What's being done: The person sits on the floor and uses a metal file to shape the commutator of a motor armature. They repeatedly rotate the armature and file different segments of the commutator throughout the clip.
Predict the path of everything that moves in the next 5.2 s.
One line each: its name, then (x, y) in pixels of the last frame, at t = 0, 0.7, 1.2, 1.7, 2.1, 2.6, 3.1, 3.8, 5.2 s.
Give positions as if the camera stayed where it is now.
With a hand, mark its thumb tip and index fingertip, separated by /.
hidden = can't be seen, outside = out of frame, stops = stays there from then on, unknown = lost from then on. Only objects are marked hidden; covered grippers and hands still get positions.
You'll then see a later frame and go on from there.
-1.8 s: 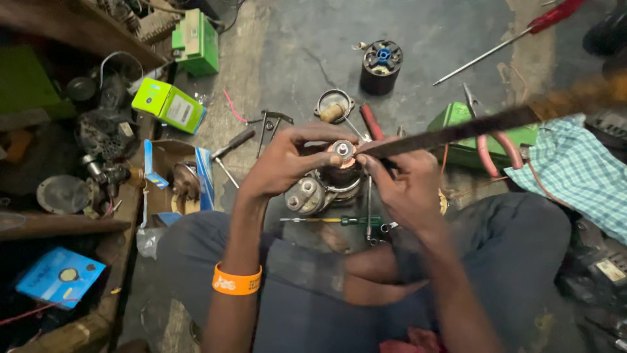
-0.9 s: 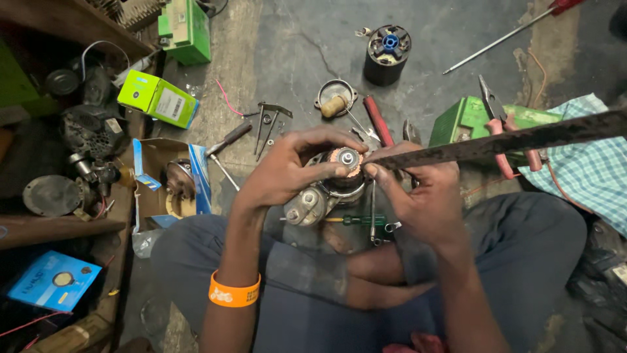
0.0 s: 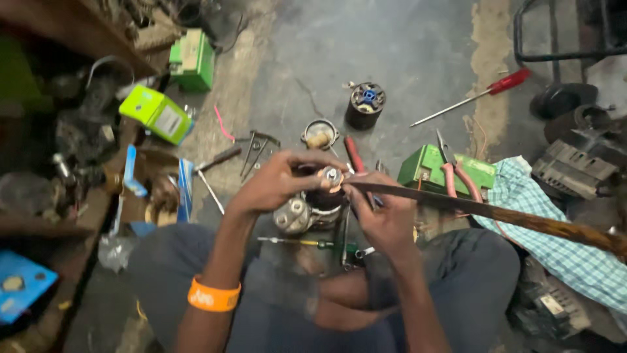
long flat metal file blade: (485, 211) (466, 184) (463, 188) (487, 155) (432, 169) (395, 198) (423, 159) (445, 164) (445, 173)
starter motor armature with copper commutator: (329, 181) (327, 183) (325, 176) (327, 173) (321, 178) (337, 164) (328, 165) (320, 168) (321, 168)
left hand: (329, 187)/(341, 174) (328, 189)/(341, 172) (326, 183)/(340, 168) (322, 181)/(336, 162) (315, 193)/(327, 170) (327, 157)/(330, 182) (324, 180)/(334, 164) stops
right hand: (351, 189)/(351, 182) (350, 188)/(347, 181) (347, 180)/(345, 174) (428, 157)/(424, 152) (415, 175)/(408, 176) (373, 205)/(371, 201) (367, 174)/(364, 162) (343, 175)/(341, 169) (346, 169)/(342, 171)

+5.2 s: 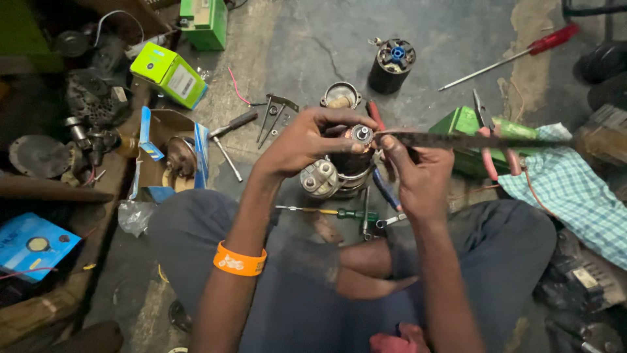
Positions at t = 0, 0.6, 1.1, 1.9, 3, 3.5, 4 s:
long flat metal file blade: (500, 142) (496, 135) (506, 119) (495, 130) (499, 134) (498, 134) (480, 99)
right hand: (387, 139)/(380, 141) (380, 146)/(377, 142) stops

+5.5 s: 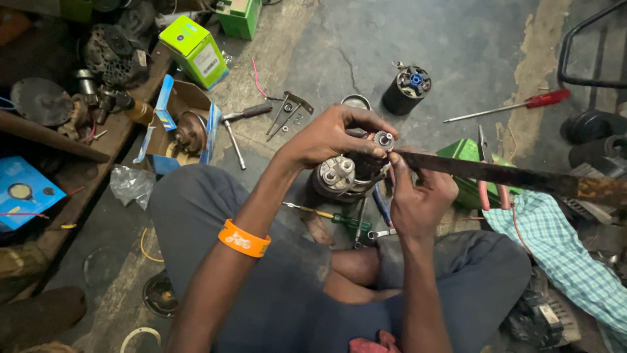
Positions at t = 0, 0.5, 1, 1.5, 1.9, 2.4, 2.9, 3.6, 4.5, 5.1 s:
long flat metal file blade: (509, 176) (523, 177) (508, 165) (504, 167) (506, 184) (515, 178) (505, 170) (504, 188) (512, 167) (508, 174)
right hand: (397, 157)/(401, 150) (451, 149)/(449, 146) (405, 157)/(405, 151) (401, 156)/(402, 151) (395, 159)/(399, 150) (405, 154)/(406, 147) (400, 157)/(402, 150) (396, 157)/(398, 150) (404, 159)/(405, 152) (398, 159)/(400, 152)

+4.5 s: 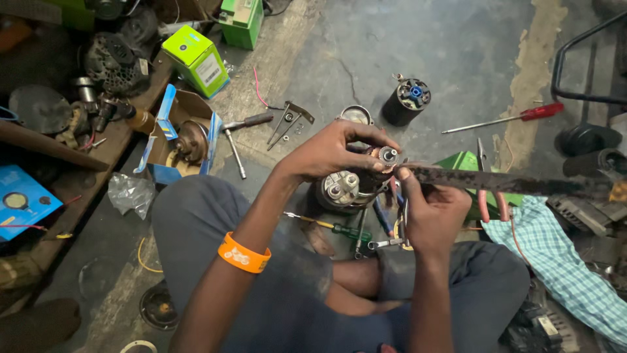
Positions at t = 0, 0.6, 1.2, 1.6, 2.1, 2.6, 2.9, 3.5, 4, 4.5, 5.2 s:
long flat metal file blade: (511, 182) (508, 190) (518, 208) (508, 190) (503, 211) (525, 177) (519, 176) (505, 195) (497, 194) (499, 178) (498, 190)
right hand: (405, 173)/(406, 166) (400, 173)/(401, 166) (433, 169)/(438, 162) (402, 172)/(403, 166) (396, 173)/(400, 169) (416, 169)/(411, 165) (403, 174)/(404, 167) (398, 174)/(402, 169) (395, 175)/(398, 172) (416, 173)/(411, 172) (402, 174)/(406, 169)

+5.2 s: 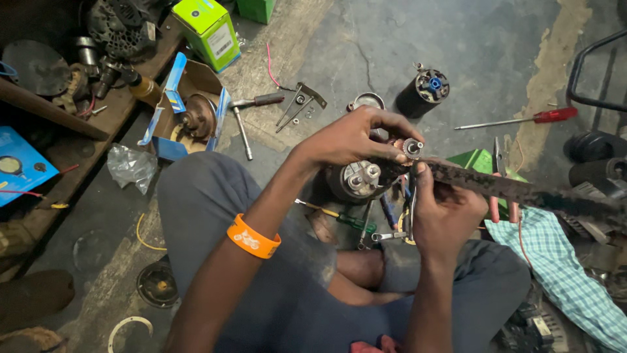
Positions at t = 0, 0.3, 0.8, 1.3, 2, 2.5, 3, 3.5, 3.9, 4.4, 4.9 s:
long flat metal file blade: (521, 192) (524, 191) (518, 217) (513, 207) (552, 201) (544, 192) (534, 196) (528, 195) (553, 210) (497, 190) (470, 187)
right hand: (422, 167)/(426, 163) (416, 168)/(423, 167) (425, 169)/(426, 163) (427, 167)/(427, 162) (431, 167)/(423, 162) (422, 167)/(419, 165) (420, 167)/(420, 162) (416, 171)/(422, 165) (488, 172)/(486, 169) (443, 168)/(443, 162) (428, 178)/(428, 171)

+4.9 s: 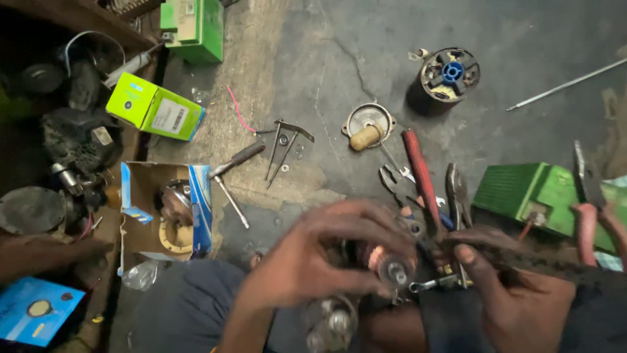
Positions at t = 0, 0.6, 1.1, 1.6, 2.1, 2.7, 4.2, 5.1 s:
long flat metal file blade: (537, 264) outside outside outside outside outside outside outside
starter motor armature with copper commutator: (391, 266) (386, 281) (384, 282) (383, 281) (383, 280) (383, 286) (379, 288) (385, 283)
left hand: (387, 301)/(405, 256) (375, 303)/(403, 263) (376, 301)/(394, 267) (379, 306)/(394, 269) (379, 305)/(392, 265) (379, 314)/(396, 269) (372, 307)/(399, 271) (378, 307)/(403, 266)
right hand: (462, 250)/(461, 238) (438, 295)/(430, 284) (413, 306)/(416, 289) (413, 296)/(424, 287) (459, 336)/(456, 323) (413, 307)/(416, 291) (414, 304)/(415, 288) (408, 319)/(409, 302)

